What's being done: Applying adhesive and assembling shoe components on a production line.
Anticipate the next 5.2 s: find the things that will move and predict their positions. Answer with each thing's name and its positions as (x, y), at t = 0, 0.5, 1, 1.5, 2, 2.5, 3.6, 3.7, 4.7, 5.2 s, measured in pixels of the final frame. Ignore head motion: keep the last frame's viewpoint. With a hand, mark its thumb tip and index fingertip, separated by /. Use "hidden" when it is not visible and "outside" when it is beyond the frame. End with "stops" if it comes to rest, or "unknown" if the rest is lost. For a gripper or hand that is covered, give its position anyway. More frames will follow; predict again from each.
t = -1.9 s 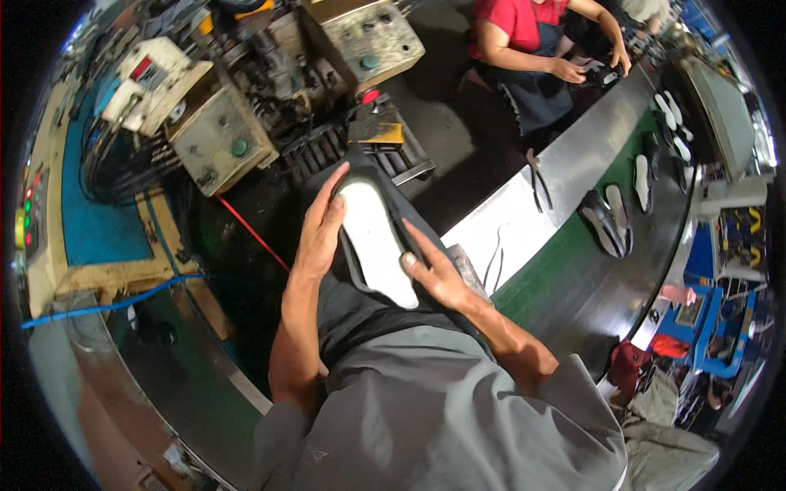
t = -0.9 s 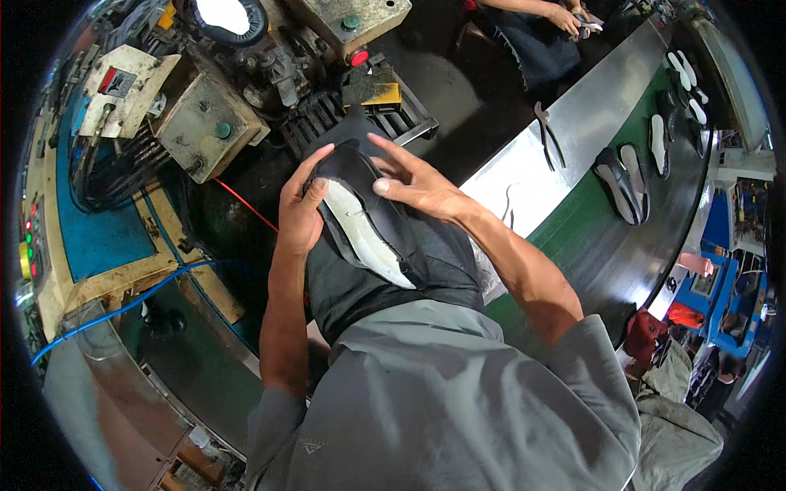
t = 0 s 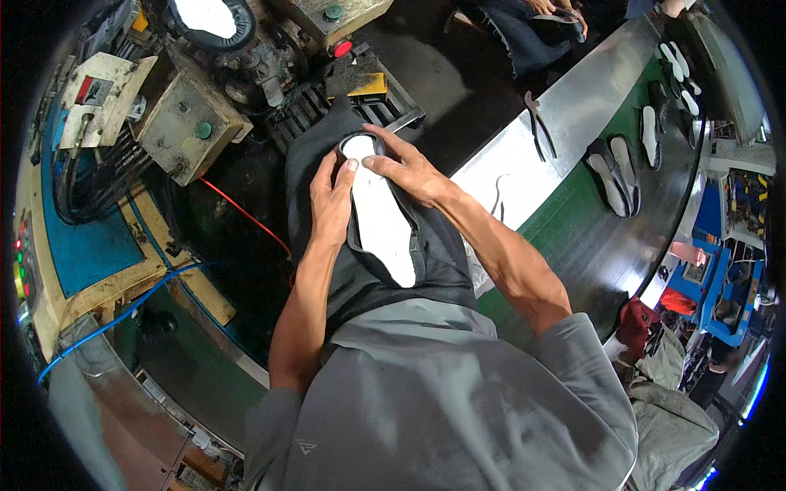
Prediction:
black shoe with white insole: (381, 214) (372, 205) (384, 177) (305, 8) outside outside outside outside hidden hidden
black shoe with white insole: (211, 20) (211, 20) (211, 20) (208, 10) (191, 183) (262, 225) (278, 203) (279, 204) (300, 212) (251, 284)
left hand: (351, 164)/(349, 146) (368, 234)/(358, 198) (366, 211)/(367, 181) (196, 5)/(210, 8) (159, 221)/(215, 169) (231, 232)/(276, 210) (251, 203)/(272, 195) (251, 205)/(273, 198) (279, 241)/(311, 206) (247, 295)/(259, 276)
right hand: (365, 164)/(361, 130) (396, 259)/(404, 195) (406, 252)/(387, 206) (353, 126)/(324, 67) (221, 47)/(201, 17) (215, 55)/(198, 23) (176, 14)/outside (172, 14)/outside (302, 147)/(311, 137) (296, 248)/(298, 242)

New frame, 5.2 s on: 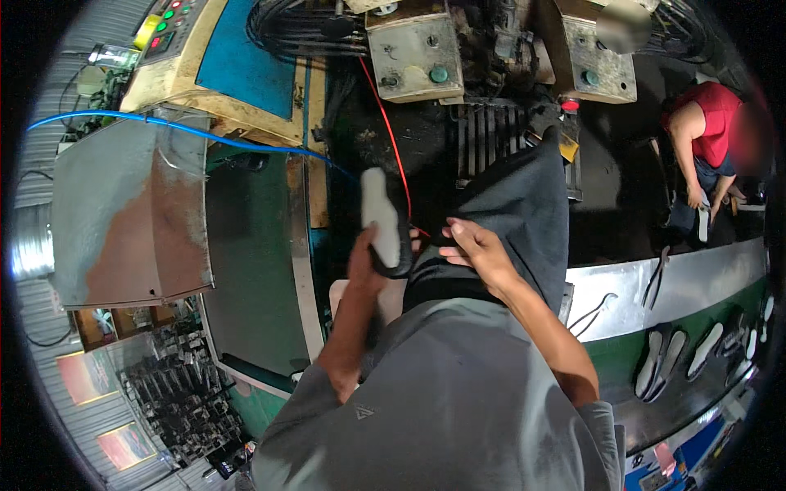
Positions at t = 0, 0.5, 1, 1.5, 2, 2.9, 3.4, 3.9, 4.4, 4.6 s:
black shoe with white insole: (650, 363) (650, 363) (647, 348) (616, 360) (588, 261) (532, 244) (539, 245) (536, 241) (552, 217) (546, 214)
left hand: (371, 226)/(390, 219) (327, 152)/(330, 145) (537, 184)/(538, 177) (574, 224)/(576, 217) (616, 197)/(625, 186) (546, 183)/(556, 169) (552, 185)/(563, 171) (548, 177)/(556, 166) (540, 155)/(542, 146) (537, 158)/(537, 147)
right hand: (453, 227)/(448, 222) (543, 233)/(536, 220) (629, 378)/(653, 369) (610, 360)/(625, 371) (581, 277)/(599, 263) (565, 202)/(563, 179) (565, 208)/(560, 189) (528, 241)/(566, 216) (524, 281)/(533, 245) (521, 279)/(527, 245)

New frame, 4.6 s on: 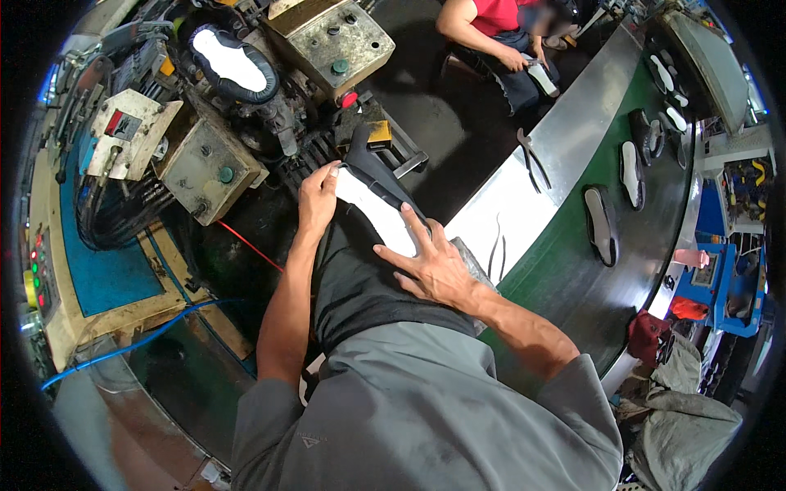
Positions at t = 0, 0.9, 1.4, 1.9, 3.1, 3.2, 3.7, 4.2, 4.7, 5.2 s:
black shoe with white insole: (233, 65) (233, 65) (212, 81) (194, 231) (259, 210) (254, 192) (236, 171) (370, 248) (410, 249) (407, 249)
black shoe with white insole: (378, 210) (390, 182) (259, 24) (222, 36) (187, 33) (188, 33) (192, 32) stops
silver lasting pliers: (497, 247) (497, 247) (497, 247) (497, 247) (497, 247) (497, 247) (497, 247) (497, 247) (499, 239) (435, 252)
left hand: (342, 171)/(340, 161) (264, 150)/(272, 143) (210, 93)/(218, 82) (173, 267)/(223, 222) (252, 229)/(289, 220) (247, 214)/(282, 205) (261, 211)/(246, 184) (308, 259)/(288, 216) (384, 250)/(371, 216) (401, 252)/(384, 211)
right hand: (403, 275)/(380, 248) (415, 256)/(400, 223) (306, 103)/(277, 67) (249, 93)/(232, 65) (189, 67)/(179, 41) (187, 78)/(180, 45) (283, 231)/(295, 188) (412, 253)/(383, 211) (489, 249)/(506, 238) (441, 272)/(441, 278)

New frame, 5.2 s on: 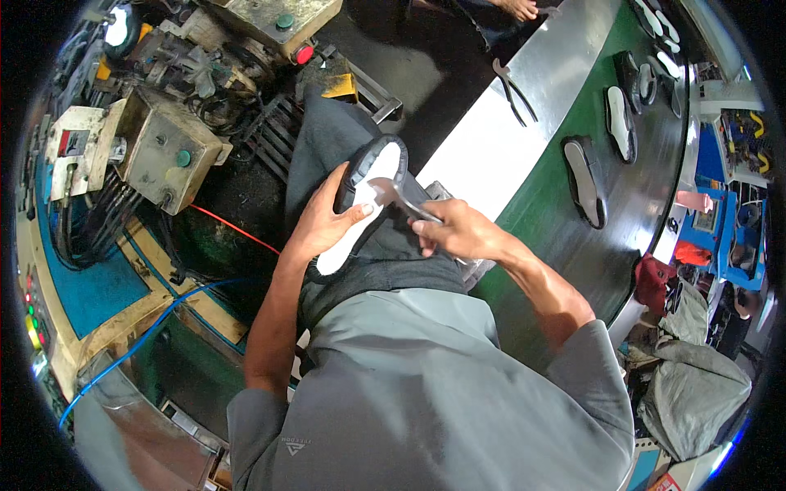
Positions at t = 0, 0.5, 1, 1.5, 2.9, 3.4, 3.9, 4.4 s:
black shoe with white insole: (360, 206) (342, 216) (342, 209) (345, 211) (165, 377) (165, 377) (165, 377) hidden
black shoe with white insole: (120, 29) (120, 29) (120, 29) (120, 29) (120, 29) (156, 55) (189, 198) (185, 372)
silver lasting pliers: (407, 204) (393, 200) (400, 194) (415, 180) (365, 185) (381, 177) (372, 169) (363, 174)
left hand: (370, 209)/(346, 165) (375, 209)/(352, 161) (376, 206)/(355, 161) (363, 183)/(352, 176) (200, 300)/(193, 296) (137, 63)/(159, 52) (193, 232)/(176, 203) (203, 357)/(188, 355)
right hand: (416, 227)/(419, 233) (398, 219)/(415, 230) (419, 215)/(431, 215) (420, 207)/(430, 196) (370, 193)/(379, 211) (380, 191)/(383, 211) (382, 176)/(389, 196) (372, 178)/(381, 196)

